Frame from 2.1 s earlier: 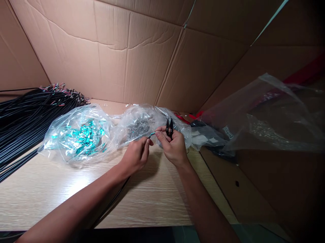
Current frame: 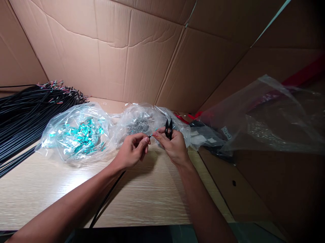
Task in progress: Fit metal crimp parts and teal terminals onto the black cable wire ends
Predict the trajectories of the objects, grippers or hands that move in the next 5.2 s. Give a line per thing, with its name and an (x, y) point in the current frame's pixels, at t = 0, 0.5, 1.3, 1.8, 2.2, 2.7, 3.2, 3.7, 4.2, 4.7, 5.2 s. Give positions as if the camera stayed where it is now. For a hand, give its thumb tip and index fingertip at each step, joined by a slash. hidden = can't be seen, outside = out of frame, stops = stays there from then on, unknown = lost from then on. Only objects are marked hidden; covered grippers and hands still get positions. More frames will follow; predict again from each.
black cable: (116, 183) (117, 184) (116, 188) (118, 189) (118, 190) stops
left hand: (154, 137)/(147, 148) (150, 139)/(146, 145) (148, 141)/(146, 148) stops
right hand: (152, 131)/(153, 133) (159, 126)/(154, 131) (154, 131)/(154, 132) stops

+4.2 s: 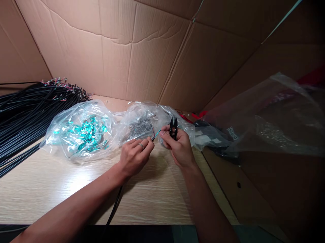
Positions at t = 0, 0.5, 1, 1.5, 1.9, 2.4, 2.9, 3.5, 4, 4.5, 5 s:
left hand: (151, 140)/(151, 145) (152, 141)/(151, 146) (151, 141)/(151, 145) (151, 141)/(148, 147) (152, 143)/(149, 152) (152, 141)/(148, 148) (150, 141)/(148, 150) (151, 141)/(149, 150) (151, 141)/(149, 149) (151, 142)/(152, 146) (151, 141)/(151, 145)

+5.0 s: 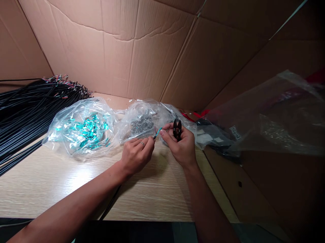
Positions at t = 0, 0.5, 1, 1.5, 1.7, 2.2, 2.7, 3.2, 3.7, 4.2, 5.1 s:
black cable: (118, 189) (118, 189) (118, 189) (118, 189) (119, 189) (118, 190) (119, 188) (121, 188) (124, 187) stops
black thread snips: (177, 130) (177, 130) (175, 132) (176, 132) (176, 132) (176, 131) (172, 132) (167, 135) (177, 129) (176, 130) (172, 130)
left hand: (153, 140)/(153, 143) (153, 140)/(153, 143) (153, 140)/(154, 143) (153, 140)/(153, 145) (153, 140)/(154, 144) (153, 141)/(154, 145) (153, 140)/(150, 147) (152, 142)/(149, 149) (154, 139)/(153, 145) stops
right hand: (160, 129)/(162, 129) (160, 128)/(162, 131) (161, 128)/(163, 132) (160, 129)/(163, 132) (160, 128)/(163, 132) (159, 128)/(161, 131) (159, 129)/(161, 134) (154, 131)/(156, 134) (161, 127)/(160, 130) (161, 128)/(161, 131) (156, 130)/(158, 131)

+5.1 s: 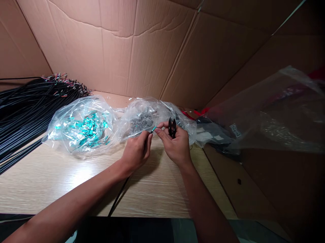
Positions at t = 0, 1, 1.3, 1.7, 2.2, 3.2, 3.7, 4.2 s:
black thread snips: (172, 128) (171, 128) (171, 129) (165, 131) (164, 133) (168, 133) (165, 133) (162, 131)
left hand: (150, 136)/(150, 141) (150, 135)/(147, 143) (149, 135)/(146, 143) (148, 134)/(145, 142) (146, 134)/(144, 142) (147, 133)/(145, 142) (147, 134)/(146, 142) (145, 135)/(143, 142)
right hand: (156, 128)/(157, 129) (152, 128)/(153, 128) (153, 127)/(155, 128) (151, 129)/(151, 130) (148, 131)/(149, 131) (151, 129)/(151, 127) (150, 130)/(150, 130) (147, 129)/(148, 129)

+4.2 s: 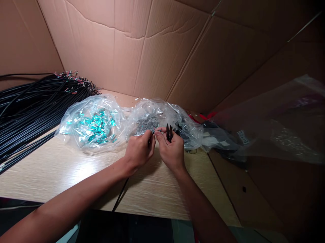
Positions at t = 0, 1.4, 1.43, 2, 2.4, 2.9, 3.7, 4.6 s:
black cable: (125, 184) (96, 169) (96, 169) (95, 170) (95, 170) (96, 170) (98, 171) (101, 170)
black thread snips: (170, 134) (119, 111) (119, 111) (120, 109) (119, 109) (119, 111) (120, 109) (117, 111)
left hand: (152, 136)/(150, 143) (106, 114)/(113, 118) stops
right hand: (155, 130)/(155, 131) (109, 111)/(117, 116) (109, 110)/(117, 116) (108, 108)/(118, 115) (106, 108)/(116, 115) (107, 108)/(119, 117) (110, 109)/(120, 115) (106, 109)/(118, 118)

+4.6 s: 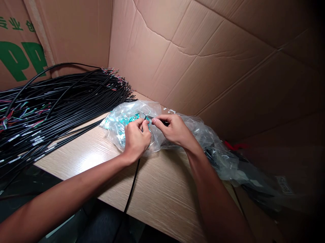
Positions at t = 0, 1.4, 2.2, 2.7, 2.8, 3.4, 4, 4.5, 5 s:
left hand: (146, 121)/(151, 128) (144, 119)/(148, 124) (143, 119)/(146, 126) (143, 120)/(146, 128) (143, 119)/(146, 127) (142, 119)/(144, 125) (142, 119)/(144, 126) (142, 120)/(145, 127) (142, 118)/(147, 124)

